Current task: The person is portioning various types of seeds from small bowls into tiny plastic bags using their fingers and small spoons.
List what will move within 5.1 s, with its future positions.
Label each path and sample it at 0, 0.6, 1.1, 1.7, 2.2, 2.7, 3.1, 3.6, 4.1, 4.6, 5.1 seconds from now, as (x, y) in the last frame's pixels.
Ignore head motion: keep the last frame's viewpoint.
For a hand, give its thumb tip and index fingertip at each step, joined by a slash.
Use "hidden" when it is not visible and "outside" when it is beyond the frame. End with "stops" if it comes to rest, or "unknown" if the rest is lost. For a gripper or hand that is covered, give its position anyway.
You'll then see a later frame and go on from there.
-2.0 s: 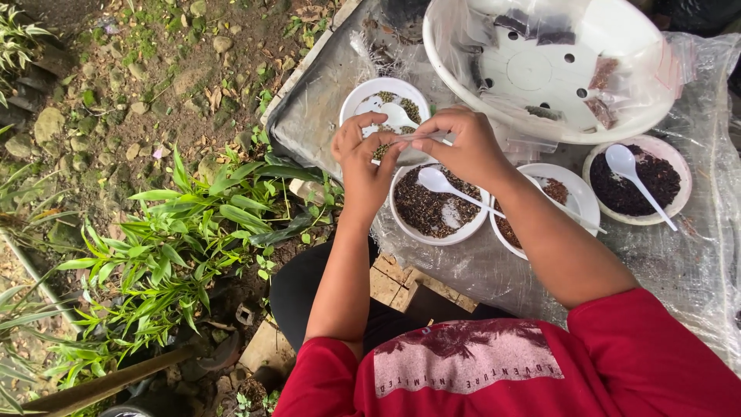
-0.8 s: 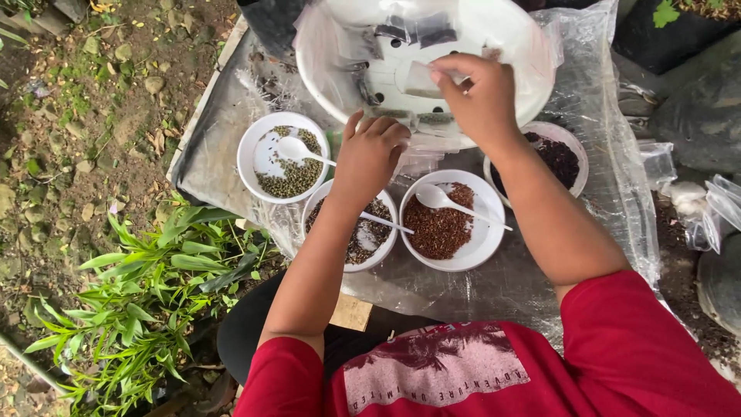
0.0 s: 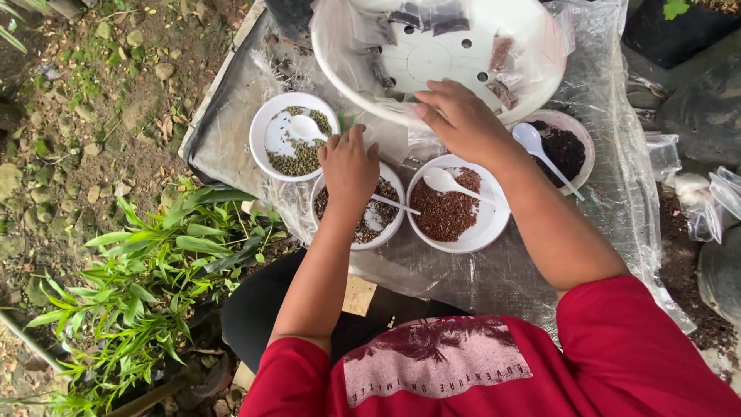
small clear bag of green seeds: (401, 105) (418, 113) stops
small clear bag for reddish-brown seeds: (384, 139) (393, 142) (417, 157) (412, 165) (426, 169) (431, 162) (414, 169) (404, 172) (408, 176) (409, 179) (415, 187)
white plastic spoon: (454, 185) (454, 185) (454, 185) (454, 185) (454, 185) (454, 185) (454, 185) (461, 185) (482, 190) (464, 202) (462, 195)
left hand: (375, 146)/(362, 132) (379, 147)/(370, 130) (447, 179)/(406, 134) (446, 188)/(402, 140) (448, 189)/(423, 144) (434, 193)/(427, 145) (430, 188)/(402, 149) (424, 190)/(389, 151) (426, 195)/(395, 153) (428, 198)/(397, 158) (433, 203)/(411, 163)
right hand: (416, 106)/(418, 95) (411, 165)/(408, 156) (432, 161)/(431, 161) (433, 172)/(423, 166) (435, 173)/(426, 176) (454, 172)/(441, 155) (445, 164)/(450, 159) (481, 181)/(472, 177) (506, 177)/(495, 181) (481, 194)/(471, 196) (482, 190)/(471, 186)

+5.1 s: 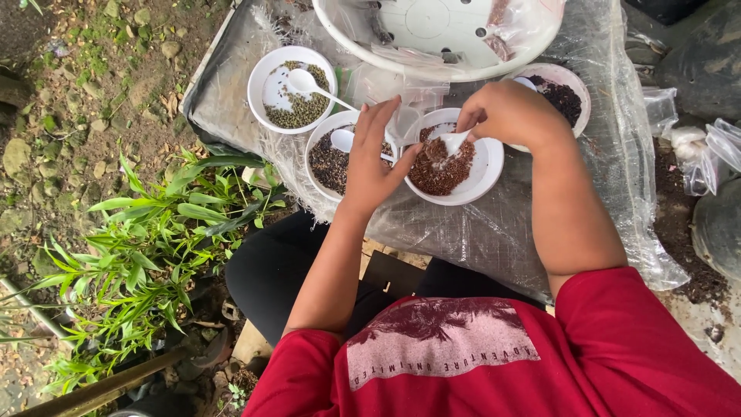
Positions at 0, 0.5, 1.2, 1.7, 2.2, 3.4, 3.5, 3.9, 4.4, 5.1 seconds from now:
small clear bag for reddish-brown seeds: (404, 124) (424, 126) (401, 112) (403, 92) (390, 95) (417, 96) (418, 99) (404, 101) (399, 123) (403, 132)
white plastic spoon: (453, 141) (466, 111) (447, 139) (448, 148) stops
left hand: (421, 143)/(399, 97) (434, 143)/(424, 101) (415, 123)/(387, 86) (415, 128)/(386, 86) (398, 119)/(393, 112) (406, 123)/(398, 99) (404, 124)/(394, 100) (402, 125)/(395, 105) (399, 136)/(393, 105) (393, 133)/(383, 98)
right hand: (473, 138)/(462, 134) (486, 107)/(477, 105) (467, 135)/(458, 121) (416, 105)/(414, 101) (415, 119)/(412, 107) (407, 113)/(407, 103) (405, 116)/(412, 114) (424, 108)/(421, 99) (408, 123)/(403, 113) (422, 124)/(412, 123)

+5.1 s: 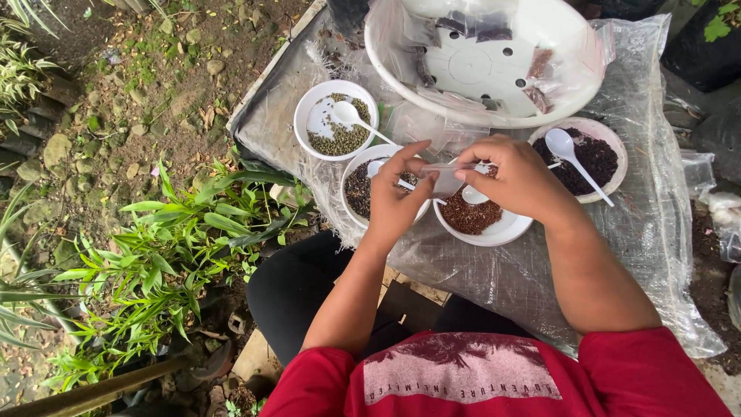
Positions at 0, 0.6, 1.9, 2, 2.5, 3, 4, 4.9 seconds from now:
small clear bag for reddish-brown seeds: (446, 176) (459, 180) (468, 176) (472, 165) (583, 61) (564, 78) stops
left hand: (436, 176)/(430, 143) (450, 179)/(445, 145) (452, 185)/(444, 147) (443, 182)/(434, 144) (437, 174)/(425, 135) (434, 175)/(421, 141) (450, 91)/(434, 98) (459, 94)/(432, 98)
right hand: (466, 170)/(456, 169) (472, 176)/(464, 170) (475, 163)/(468, 161) (483, 154)/(474, 149) (596, 71)/(608, 26) (534, 79)/(539, 89) (465, 140)/(472, 117) (468, 140)/(480, 125)

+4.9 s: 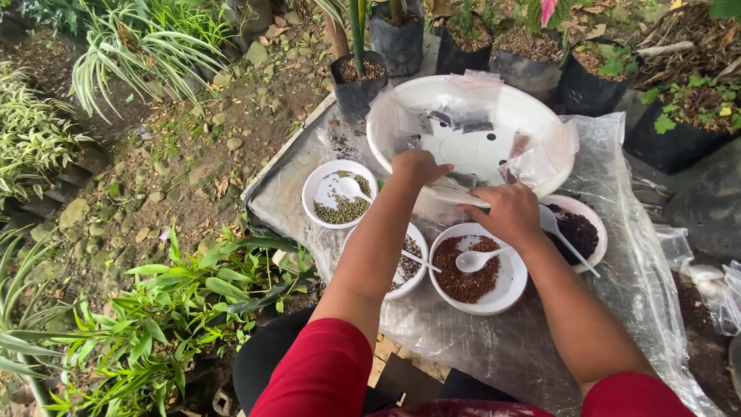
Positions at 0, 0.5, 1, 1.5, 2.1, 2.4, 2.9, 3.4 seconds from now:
left hand: (453, 169)/(429, 172) (450, 172)/(430, 164) (449, 173)/(430, 163) (450, 170)/(430, 161) (438, 162)/(426, 163) (430, 164)/(426, 163) (435, 162)/(436, 163) (378, 126)/(360, 106)
right hand: (462, 208)/(472, 194) (462, 208)/(473, 195) (462, 206)/(473, 195) (462, 206)/(472, 191) (467, 200)/(470, 183) (458, 211)/(461, 187) (467, 187)/(466, 181) (435, 137)/(433, 120)

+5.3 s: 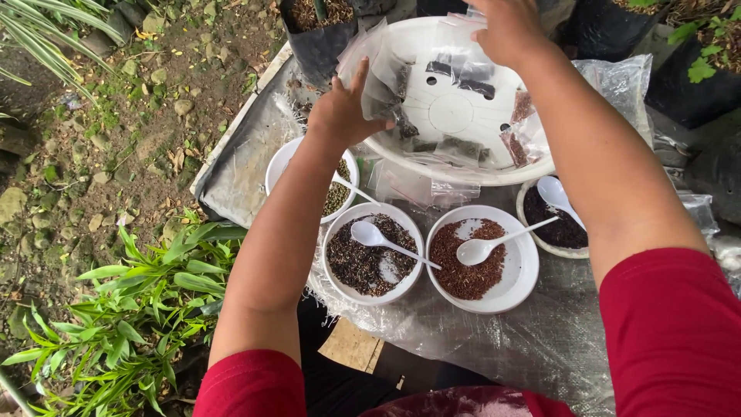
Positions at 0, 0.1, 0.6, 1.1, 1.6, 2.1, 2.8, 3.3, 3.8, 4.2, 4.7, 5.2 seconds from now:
small clear zip bag: hidden hidden hidden hidden hidden hidden hidden hidden hidden hidden (407, 199) (393, 205)
left hand: (396, 122)/(364, 56) (395, 127)/(365, 57) (387, 123)/(332, 57) (390, 117)/(332, 57) (391, 116)/(335, 58) (383, 107)/(337, 58) (392, 92)/(330, 51) (405, 123)/(367, 55) (421, 199)/(463, 129) (451, 167)/(450, 160) (412, 153)/(420, 140) (391, 222)/(385, 203)

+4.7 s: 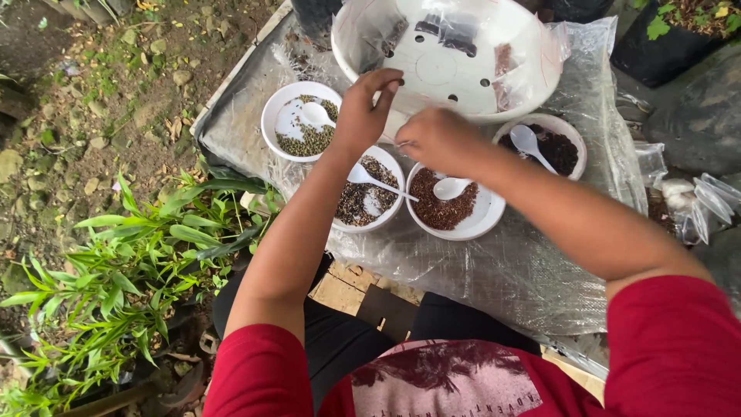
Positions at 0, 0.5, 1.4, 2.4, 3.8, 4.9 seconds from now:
small clear zip bag: (390, 131) (378, 138) (381, 145) (333, 127) (288, 132) (296, 122)
white plastic spoon: (321, 117) (321, 117) (321, 117) (321, 117) (330, 138) (321, 90)
left hand: (395, 84)/(403, 74) (375, 148)/(370, 133) (376, 154)/(375, 154) (360, 156)/(325, 108) (301, 140)/(282, 115) (316, 123)/(282, 102)
right hand: (408, 144)/(405, 147) (396, 140)/(390, 134) (398, 138)/(385, 145) (351, 138)/(328, 126) (337, 136)/(333, 132) (344, 94)/(327, 82)

